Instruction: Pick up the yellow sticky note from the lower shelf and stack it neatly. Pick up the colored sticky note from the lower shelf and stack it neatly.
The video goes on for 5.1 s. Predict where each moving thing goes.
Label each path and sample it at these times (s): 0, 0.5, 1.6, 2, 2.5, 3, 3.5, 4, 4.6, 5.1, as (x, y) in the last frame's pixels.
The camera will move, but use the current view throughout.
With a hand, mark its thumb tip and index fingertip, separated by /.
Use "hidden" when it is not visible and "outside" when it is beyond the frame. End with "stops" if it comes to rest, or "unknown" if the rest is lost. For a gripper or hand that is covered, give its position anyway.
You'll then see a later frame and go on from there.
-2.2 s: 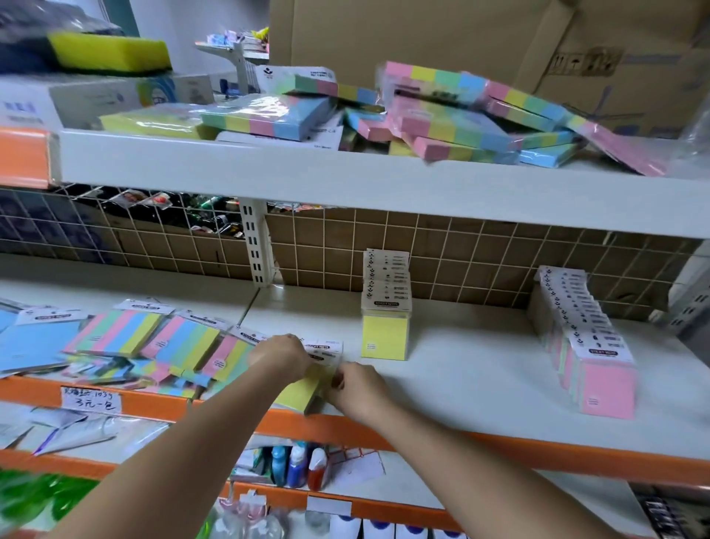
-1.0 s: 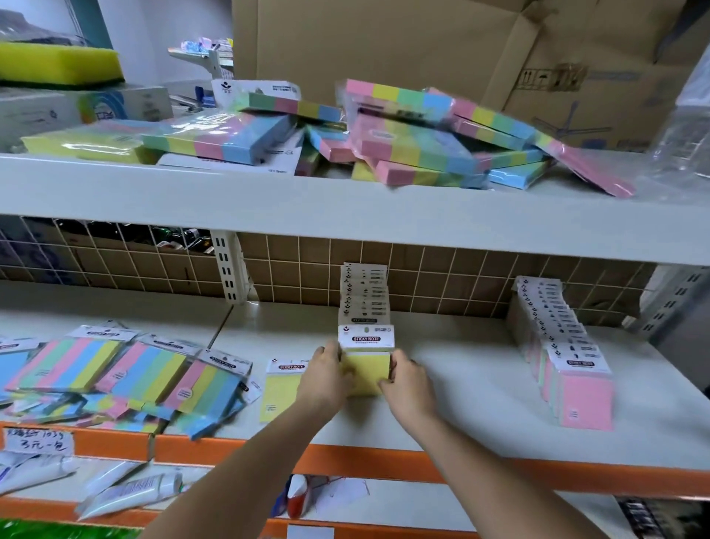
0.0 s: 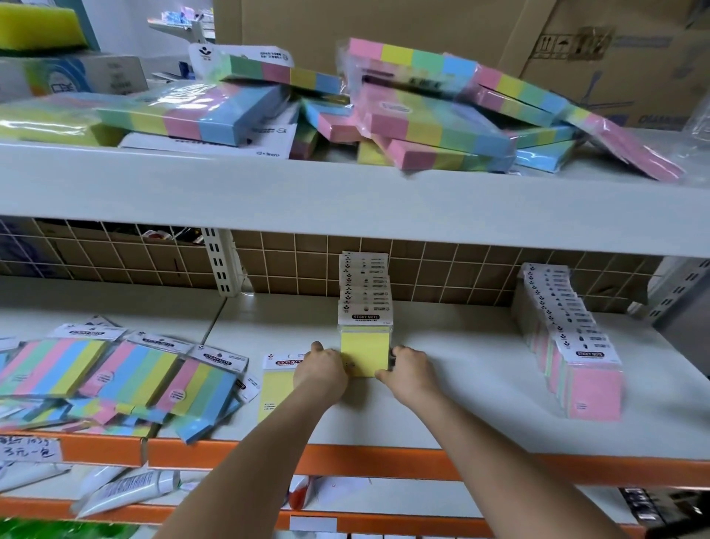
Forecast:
yellow sticky note pack: (277, 386) (285, 396) (333, 381) (371, 353) stops
left hand: (333, 365)/(331, 365) (269, 355)/(277, 353) (324, 392)/(297, 373) (355, 364)/(342, 352) (344, 372)/(327, 360) (346, 368)/(335, 364) (342, 380)/(327, 359) (336, 393)/(331, 359) (257, 374)/(259, 350) (88, 372)/(97, 350)
right hand: (378, 372)/(389, 362) (396, 373)/(399, 379) (348, 398)/(356, 383) (389, 369)/(393, 355) (383, 374)/(393, 356) (376, 368)/(391, 364) (379, 377)/(400, 352) (377, 393)/(396, 370) (303, 375)/(310, 347) (128, 404)/(148, 376)

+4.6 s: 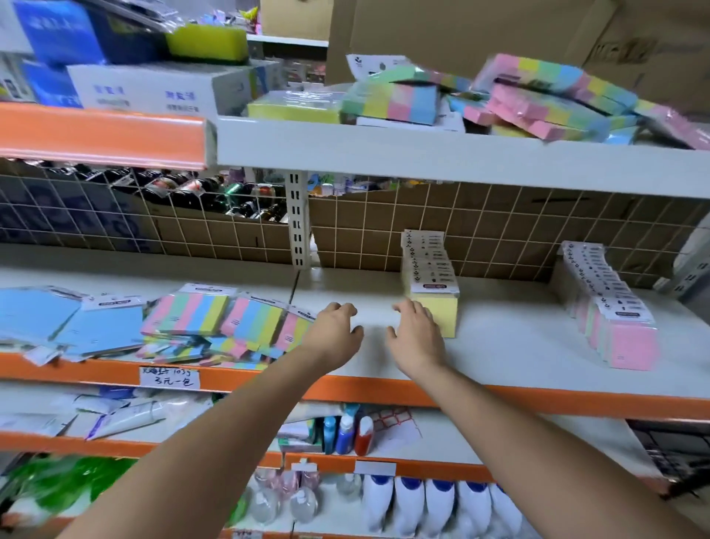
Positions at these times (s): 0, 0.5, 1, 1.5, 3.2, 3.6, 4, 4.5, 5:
multicolored striped sticky note pack: (186, 311) (186, 311) (200, 310) (204, 310) (240, 248) (236, 247) (227, 243) (215, 238) (215, 238)
left hand: (358, 320)/(352, 304) (235, 312)/(233, 298) (181, 308)/(166, 313) (178, 301)/(173, 302) (241, 265)/(238, 266) (240, 273)/(242, 273) unknown
right hand: (393, 322)/(395, 302) (264, 338)/(271, 320) (221, 325)/(222, 332) (216, 310)/(215, 325) unknown

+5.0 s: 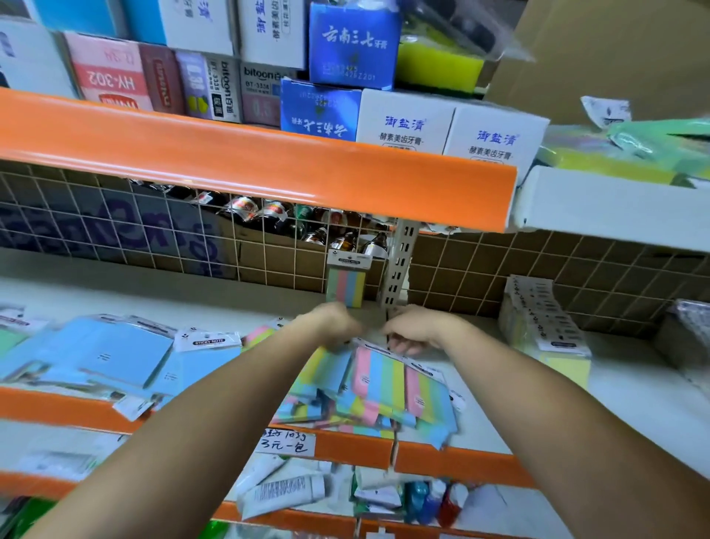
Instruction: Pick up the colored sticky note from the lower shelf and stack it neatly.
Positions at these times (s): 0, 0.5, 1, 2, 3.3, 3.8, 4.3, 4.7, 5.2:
multicolored striped sticky note pack: (378, 374) (380, 371) (367, 326) (348, 281) stops
multicolored striped sticky note pack: (324, 370) (324, 370) (324, 370) (324, 370) (324, 370) (324, 370) (316, 368) (328, 352) (349, 304)
left hand: (363, 325)/(352, 330) (355, 334)/(357, 346) (338, 301)/(346, 310) (337, 307)/(334, 299) (339, 302)/(330, 307) (354, 322)/(348, 325) (333, 352)/(301, 349) (336, 343)/(310, 348) (334, 298)/(321, 297)
right hand: (384, 334)/(386, 338) (377, 346)/(398, 366) (378, 333)/(379, 335) (362, 314)/(366, 309) (372, 312)/(371, 294) (383, 337)/(387, 338) (327, 365)/(352, 368) (336, 355)/(357, 363) (365, 307)/(366, 309)

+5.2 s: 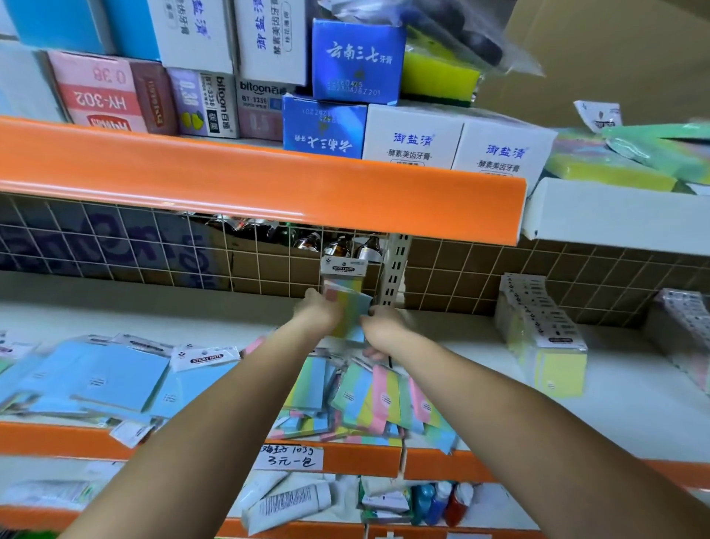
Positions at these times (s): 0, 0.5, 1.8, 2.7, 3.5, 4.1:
multicolored striped sticky note pack: (347, 311) (344, 294) (340, 294) stops
multicolored striped sticky note pack: (306, 382) (306, 382) (306, 382) (306, 382) (294, 381) (323, 329)
left hand: (333, 306)/(319, 305) (334, 309)/(325, 297) (335, 316)/(329, 318) (299, 335)/(280, 338) (298, 360)/(259, 383) (309, 329)/(305, 346)
right hand: (364, 314)/(365, 315) (353, 313)/(355, 304) (364, 325)/(361, 324) (324, 347)/(338, 356) (296, 391)/(325, 391) (330, 336)/(346, 335)

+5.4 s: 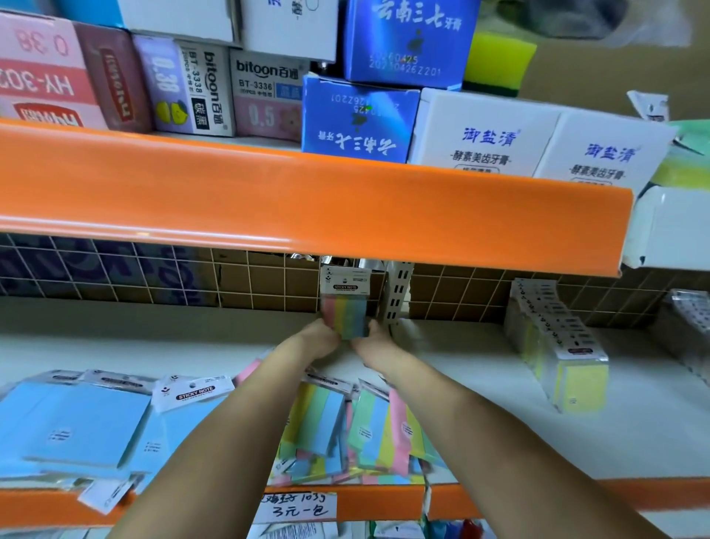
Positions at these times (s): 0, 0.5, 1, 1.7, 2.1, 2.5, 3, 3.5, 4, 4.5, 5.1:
multicolored striped sticky note pack: (345, 309) (346, 310) (362, 325) (362, 325) (362, 325) hidden hidden hidden hidden hidden hidden
multicolored striped sticky note pack: (312, 417) (312, 417) (312, 417) (312, 397) (343, 341) (348, 322) (344, 318) stops
multicolored striped sticky note pack: (382, 428) (382, 428) (382, 428) (382, 428) (382, 428) (382, 428) (382, 428) (382, 428) (382, 428) (413, 438) (387, 384)
left hand: (346, 331)/(341, 330) (336, 326)/(330, 322) (312, 363)/(291, 371) (289, 394)/(293, 408) (324, 333)/(324, 334) (342, 333)/(320, 306) (339, 340)/(334, 334) (335, 340)/(328, 342) (375, 367)/(364, 375) (411, 402)/(401, 396) (369, 374)/(367, 378)
right hand: (349, 338)/(357, 326) (352, 335)/(355, 324) (335, 386)/(369, 386) (308, 400)/(346, 402) (355, 350)/(370, 330) (367, 350)/(367, 324) (360, 348)/(360, 323) (367, 346)/(365, 323) (415, 373)/(424, 381) (430, 408)/(440, 413) (395, 370)/(413, 387)

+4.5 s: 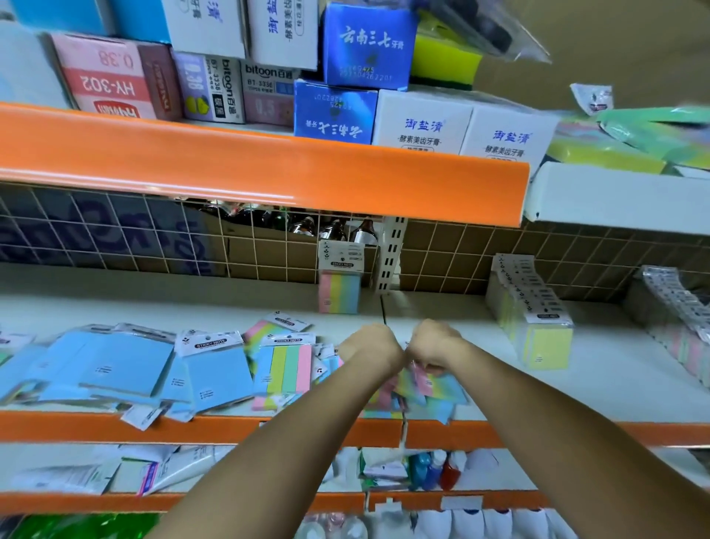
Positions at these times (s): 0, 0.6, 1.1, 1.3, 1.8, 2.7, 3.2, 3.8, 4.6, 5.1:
multicolored striped sticky note pack: (395, 385) (375, 340) (346, 297) (340, 291) (340, 295) (338, 296) (339, 297) (339, 297) (339, 297) hidden
multicolored striped sticky note pack: hidden (369, 377) (369, 377) (369, 377) (369, 377) (369, 377) (369, 377) (369, 377) (370, 355) (349, 309)
left hand: (393, 353)/(385, 349) (358, 330)/(357, 333) (332, 302)/(334, 294) (335, 305)/(332, 290) (330, 307)/(320, 288) (323, 311)/(310, 296) (324, 311)/(318, 307) (348, 345)/(336, 359) (353, 349)/(342, 352) (330, 318)/(324, 320)
right hand: (411, 360)/(418, 363) (382, 328)/(397, 343) (358, 316)/(356, 306) (348, 316)/(350, 295) (355, 326)/(357, 297) (359, 331)/(367, 313) (367, 328)/(374, 308) (420, 358)/(415, 369) (362, 355)/(391, 372) (366, 319)/(373, 308)

